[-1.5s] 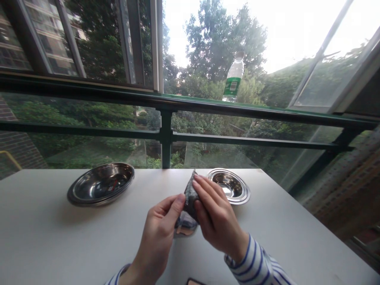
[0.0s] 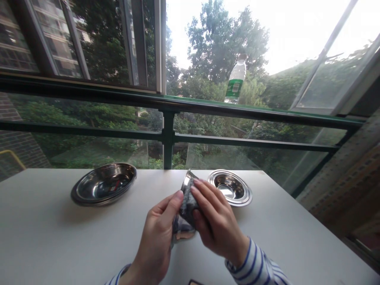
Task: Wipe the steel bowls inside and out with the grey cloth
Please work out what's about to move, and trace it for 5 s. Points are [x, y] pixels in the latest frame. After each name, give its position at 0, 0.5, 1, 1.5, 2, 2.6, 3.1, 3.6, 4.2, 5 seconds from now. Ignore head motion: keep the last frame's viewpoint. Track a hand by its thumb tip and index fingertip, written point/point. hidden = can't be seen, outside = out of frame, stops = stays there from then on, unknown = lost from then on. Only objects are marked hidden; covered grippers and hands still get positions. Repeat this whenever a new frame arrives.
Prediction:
grey cloth: [189, 203] [183, 210] [184, 207] [185, 208] [186, 207] [178, 213] [177, 214] [179, 216] [191, 205] [191, 206]
left hand: [184, 193]/[190, 193] [183, 194]/[187, 190] [180, 192]/[185, 187] [181, 192]/[186, 188] [182, 194]/[187, 190] [179, 193]/[184, 188] [179, 193]/[184, 189] [181, 195]/[187, 193] [184, 198]/[192, 202] [185, 199]/[193, 202]
right hand: [195, 215]/[189, 189] [191, 218]/[187, 192] [191, 220]/[185, 202] [193, 218]/[185, 202] [193, 219]/[185, 201] [188, 227]/[179, 209] [187, 228]/[178, 210] [187, 227]/[179, 209] [195, 214]/[188, 197] [195, 214]/[188, 197]

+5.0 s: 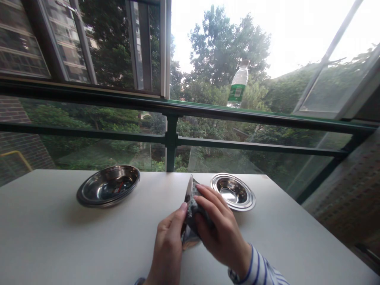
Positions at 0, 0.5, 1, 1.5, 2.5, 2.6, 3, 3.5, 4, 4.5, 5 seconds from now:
small steel bowl: [192, 215] [191, 208] [188, 207] [190, 210] [191, 212] [190, 211] [192, 214] stops
grey cloth: [194, 210] [187, 215] [181, 219] [189, 212] [191, 212] [188, 213] [194, 211] [196, 211] [196, 212] [195, 211] [193, 211]
left hand: [189, 202]/[197, 206] [187, 199]/[194, 201] [182, 195]/[189, 192] [188, 199]/[194, 201] [188, 201]/[194, 203] [185, 199]/[193, 201] [190, 202]/[197, 205] [191, 201]/[198, 208] [192, 203]/[198, 213] [190, 203]/[196, 214] [190, 201]/[195, 213]
right hand: [199, 218]/[192, 200] [194, 229]/[187, 210] [190, 236]/[181, 221] [195, 224]/[189, 206] [197, 221]/[190, 204] [195, 225]/[188, 207] [199, 218]/[192, 201] [201, 215]/[194, 199] [203, 213]/[195, 198] [202, 215]/[194, 199] [200, 219]/[193, 202]

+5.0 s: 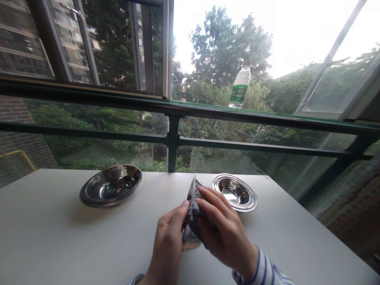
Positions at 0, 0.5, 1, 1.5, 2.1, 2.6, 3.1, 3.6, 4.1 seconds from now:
small steel bowl: [193, 215] [191, 211] [190, 209] [190, 207] [188, 206] [186, 206] [189, 207] stops
grey cloth: [195, 211] [190, 213] [187, 216] [183, 218] [181, 222] [184, 223] [185, 215] [182, 225] [182, 227]
left hand: [191, 202]/[197, 214] [188, 199]/[195, 206] [188, 199]/[194, 203] [186, 197]/[193, 199] [182, 193]/[189, 195] [179, 191]/[185, 196] [184, 195]/[192, 196] [184, 196]/[190, 205] [187, 198]/[189, 211]
right hand: [202, 220]/[194, 203] [198, 224]/[191, 207] [197, 229]/[189, 211] [194, 235]/[186, 218] [194, 240]/[183, 227] [196, 237]/[187, 224] [197, 232]/[189, 216] [195, 241]/[185, 227] [197, 242]/[186, 227]

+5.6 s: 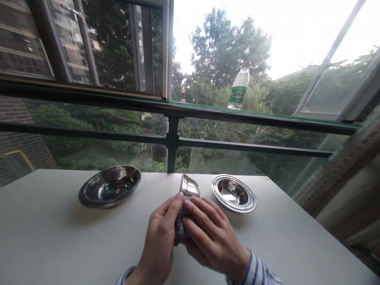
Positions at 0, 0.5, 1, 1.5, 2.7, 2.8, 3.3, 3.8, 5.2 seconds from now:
small steel bowl: [188, 206] [184, 206] [187, 207] [191, 210] [191, 211] [192, 210] [189, 207] [192, 205] [195, 212]
grey cloth: [181, 221] [179, 221] [183, 221] [190, 216] [188, 216] [186, 218] [184, 219] [182, 223] [193, 215]
left hand: [185, 196]/[192, 197] [180, 192]/[186, 191] [185, 197]/[189, 205] [189, 201]/[192, 212] [187, 200]/[195, 201] [187, 199]/[194, 199] [185, 198]/[192, 196] [184, 197]/[191, 198] [190, 203]/[195, 216]
right hand: [187, 238]/[181, 221] [185, 240]/[182, 221] [196, 234]/[188, 217] [202, 227]/[194, 212] [199, 228]/[190, 212] [196, 234]/[187, 220] [196, 234]/[187, 218] [194, 238]/[184, 225] [202, 222]/[194, 206]

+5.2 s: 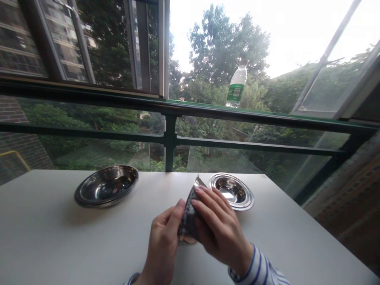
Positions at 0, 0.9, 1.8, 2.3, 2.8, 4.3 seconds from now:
small steel bowl: [192, 211] [192, 212] [188, 206] [184, 206] [185, 207] [193, 215]
grey cloth: [190, 214] [196, 209] [185, 216] [179, 222] [183, 222] [192, 217]
left hand: [187, 202]/[192, 215] [184, 202]/[188, 216] [179, 196]/[185, 200] [177, 196]/[184, 195] [179, 195]/[187, 192] [185, 202]/[191, 220]
right hand: [199, 220]/[191, 205] [203, 219]/[193, 203] [195, 232]/[185, 217] [194, 235]/[185, 217] [198, 234]/[188, 220] [200, 224]/[191, 206]

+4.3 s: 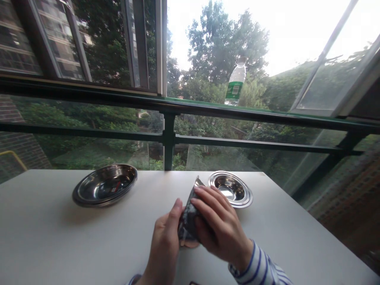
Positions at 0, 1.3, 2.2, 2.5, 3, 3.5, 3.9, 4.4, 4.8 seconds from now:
small steel bowl: [192, 213] [184, 204] [190, 206] [193, 215] [194, 218] [189, 210] stops
grey cloth: [191, 215] [179, 221] [184, 216] [194, 207] [196, 208] [182, 222] [179, 224] [189, 213] [177, 226]
left hand: [184, 200]/[190, 218] [179, 193]/[187, 197] [186, 199]/[194, 200] [190, 200]/[198, 205] [191, 202]/[202, 211] [186, 198]/[192, 201] [187, 199]/[192, 202] [187, 200]/[193, 207] [180, 195]/[187, 198]
right hand: [199, 222]/[190, 204] [192, 235]/[181, 221] [195, 224]/[188, 203] [198, 220]/[191, 199] [201, 217]/[193, 196] [193, 233]/[183, 213] [193, 237]/[182, 217] [197, 225]/[188, 204] [190, 245]/[177, 226]

